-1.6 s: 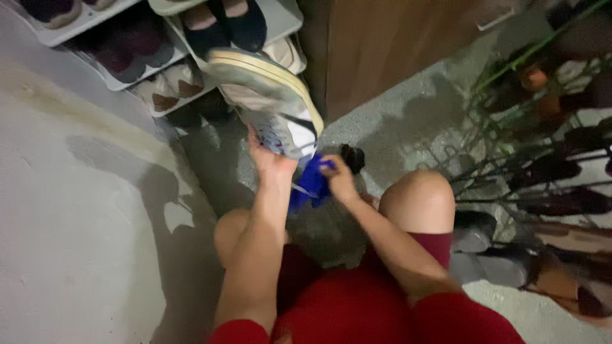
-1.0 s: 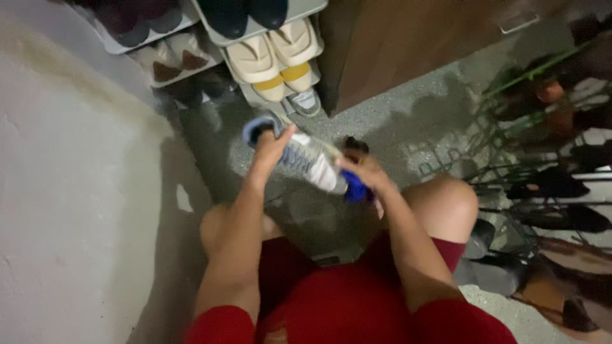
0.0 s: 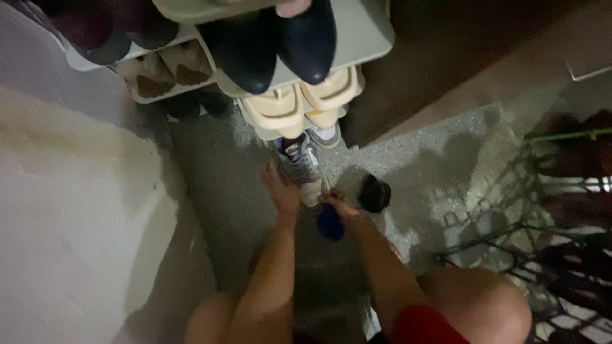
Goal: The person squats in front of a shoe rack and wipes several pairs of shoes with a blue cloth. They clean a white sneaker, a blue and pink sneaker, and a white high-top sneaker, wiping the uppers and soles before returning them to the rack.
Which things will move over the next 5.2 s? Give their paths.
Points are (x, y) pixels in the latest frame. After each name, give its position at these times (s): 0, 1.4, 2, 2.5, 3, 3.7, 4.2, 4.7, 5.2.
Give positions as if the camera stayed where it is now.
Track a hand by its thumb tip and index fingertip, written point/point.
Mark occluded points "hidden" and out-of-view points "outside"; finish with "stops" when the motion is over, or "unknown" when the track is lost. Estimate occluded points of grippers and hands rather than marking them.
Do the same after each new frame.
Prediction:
white and grey sneaker: (301, 169) (294, 152) (285, 125) (276, 96) stops
blue cloth: (330, 222) (321, 172) (304, 154) (332, 126) (339, 114) (336, 98) (333, 84) (328, 79) (331, 98)
pale green plastic shoe rack: (292, 62) (292, 62) (292, 62) (304, 28) (310, 26) (314, 2) outside outside outside
left hand: (286, 174)/(277, 162) (290, 166)/(290, 166) (273, 135)/(293, 132) (258, 104)/(258, 102) (263, 92)/(261, 79) (261, 70)/(251, 58) (257, 53)/(255, 44) (252, 47)/(252, 41) (233, 58)/(246, 62)
right hand: (322, 197)/(322, 192) (329, 146)/(331, 147) (318, 165)/(308, 155) (363, 81)/(341, 84) (357, 73)/(344, 70) (359, 52)/(342, 49) (357, 38)/(341, 33) (349, 33)/(334, 29) (333, 70)/(326, 63)

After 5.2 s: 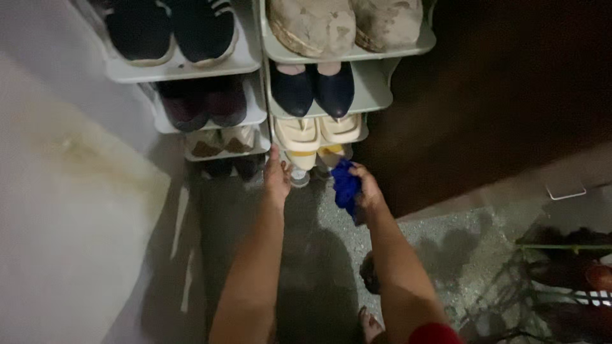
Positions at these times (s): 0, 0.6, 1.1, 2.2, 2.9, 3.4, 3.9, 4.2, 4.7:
blue cloth: (346, 188) (301, 194) (320, 202) (285, 157) (314, 91) outside outside outside outside
left hand: (275, 146)/(282, 149) (279, 163)/(292, 163) (307, 194)/(309, 192) (246, 130)/(247, 133) (290, 60)/(281, 54) unknown
right hand: (351, 168)/(345, 161) (297, 200)/(306, 177) (325, 201)/(327, 199) (298, 153)/(290, 155) (337, 98)/(320, 87) outside outside unknown

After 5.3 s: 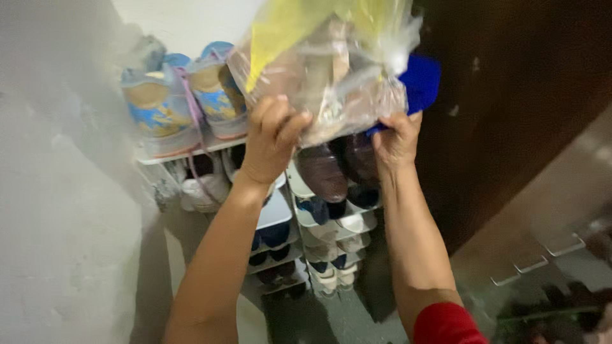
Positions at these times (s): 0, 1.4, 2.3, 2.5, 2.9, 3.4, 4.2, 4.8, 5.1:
blue cloth: (418, 86) (423, 163) (421, 184) (401, 191) (359, 184) (331, 177) (330, 173) (281, 122) (281, 104)
yellowish plastic bag of sandals: (325, 62) (377, 117) (368, 127) (347, 104) stops
blue sneaker with pink laces: (218, 94) (218, 94) (218, 94) (218, 94) (218, 94) (229, 64) (230, 75) (212, 81) (222, 67)
blue sneaker with pink laces: (158, 105) (158, 105) (158, 105) (158, 105) (158, 105) (158, 105) (121, 97) (156, 91) (163, 76)
left hand: (295, 123)/(306, 115) (346, 166)/(341, 139) (362, 194)/(358, 158) (351, 197)/(347, 162) (264, 107)/(226, 82) (221, 23)/(199, 27) (217, 57)/(173, 23) (196, 80)/(150, 54) (200, 49)/(158, 51)
right hand: (385, 116)/(395, 80) (438, 149)/(439, 145) (417, 193)/(428, 174) (413, 213)/(409, 176) (385, 206)/(371, 168) (354, 195)/(336, 165) (346, 186)/(333, 159) (274, 117)/(289, 103) (240, 120)/(273, 95)

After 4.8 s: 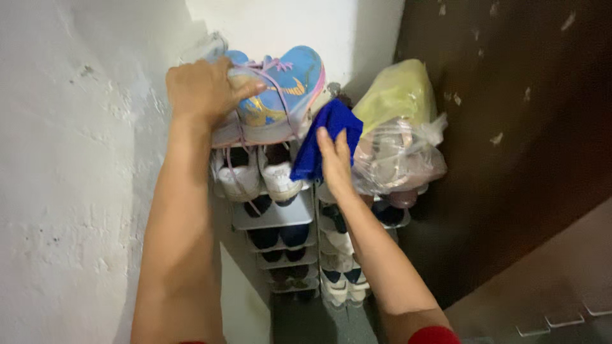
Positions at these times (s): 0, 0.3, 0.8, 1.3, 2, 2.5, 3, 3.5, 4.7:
blue cloth: (327, 137) (330, 121) (333, 104) (334, 137) (313, 221) (287, 86) (283, 88) (242, 116) (242, 93)
blue sneaker with pink laces: (279, 94) (292, 84) (292, 69) (261, 121) (242, 251) (252, 272) (250, 269) (248, 271) (250, 297)
blue sneaker with pink laces: (229, 96) (239, 84) (246, 76) (207, 147) (213, 235) (218, 240) (224, 234) (221, 239) (230, 242)
translucent white plastic bag: (206, 48) (206, 48) (206, 48) (206, 48) (206, 48) (206, 48) (206, 48) (206, 48) (204, 95)
left hand: (266, 91)/(232, 65) (276, 66)/(240, 64) (254, 36)/(233, 34) (185, 83)/(165, 93) (188, 256)/(175, 261) (216, 261)/(193, 271) (224, 256)/(195, 275) (226, 252)/(201, 259) (234, 266)/(209, 271)
right hand: (323, 131)/(337, 121) (293, 130)/(323, 112) (297, 121)/(318, 90) (332, 149)/(327, 128) (321, 207)/(316, 194) (290, 74)/(298, 59) (260, 91)/(271, 92) (248, 120)/(247, 123) (238, 89)/(226, 74)

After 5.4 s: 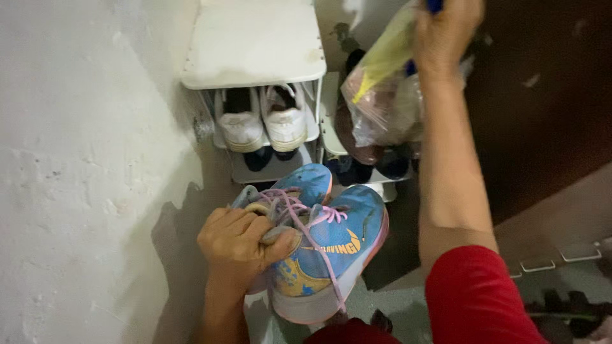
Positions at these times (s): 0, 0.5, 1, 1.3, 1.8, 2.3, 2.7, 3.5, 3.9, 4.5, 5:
blue cloth: (373, 40) (462, 45) (446, 35) (442, 75) (469, 73) (363, 69) (295, 66) (237, 54) (239, 32) (286, 57) (316, 41)
blue sneaker with pink laces: (327, 250) (351, 263) (350, 266) (348, 264) (347, 263) (334, 261) (312, 254) (299, 241) (295, 262) (297, 270) (303, 277)
blue sneaker with pink laces: (287, 196) (319, 204) (318, 205) (315, 204) (314, 202) (298, 201) (268, 193) (245, 203) (255, 209) (253, 211) (257, 208)
translucent white plastic bag: (360, 30) (444, 32) (434, 41) (428, 32) (444, 38) (457, 30) (468, 23) stops
left hand: (296, 228)/(263, 234) (321, 230)/(290, 233) (328, 235)/(292, 239) (323, 235)/(289, 237) (320, 237)/(287, 237) (307, 234)/(272, 240) (284, 236)/(245, 251) (277, 236)/(243, 248) (281, 244)/(245, 253) (270, 241)/(234, 249) (254, 246)/(220, 257)

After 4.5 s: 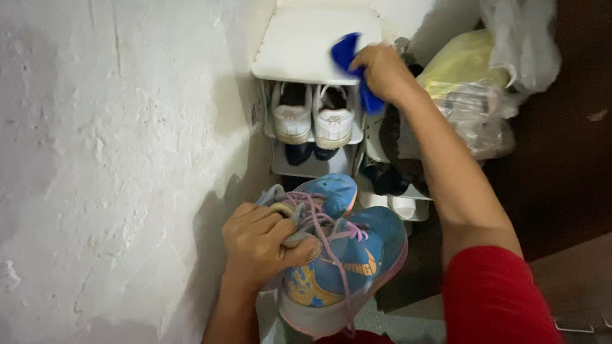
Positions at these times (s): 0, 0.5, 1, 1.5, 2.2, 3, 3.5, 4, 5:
blue cloth: (356, 65) (390, 54) (466, 213) (461, 119) (440, 90) (438, 88) (495, 179) (502, 259) (403, 177)
blue sneaker with pink laces: (342, 269) (350, 277) (370, 232) (402, 55) (402, 61) (399, 53) (401, 109) (380, 183) (390, 211)
blue sneaker with pink laces: (311, 204) (321, 203) (348, 144) (373, 18) (374, 17) (339, 34) (359, 61) stops
left hand: (321, 236)/(286, 235) (310, 237)/(275, 240) (290, 214)/(262, 196) outside (399, 18)/(371, 15) (345, 83)/(342, 64) (353, 117)/(387, 114) (352, 193)/(374, 196) (363, 223)/(372, 213)
right hand: (374, 60)/(356, 59) (399, 39)/(387, 35) (490, 169)/(463, 140) (483, 75)/(553, 47) (402, 66)/outside (409, 39)/(424, 9) (415, 208)/(429, 215) (536, 238)/(545, 231) (403, 207)/(396, 197)

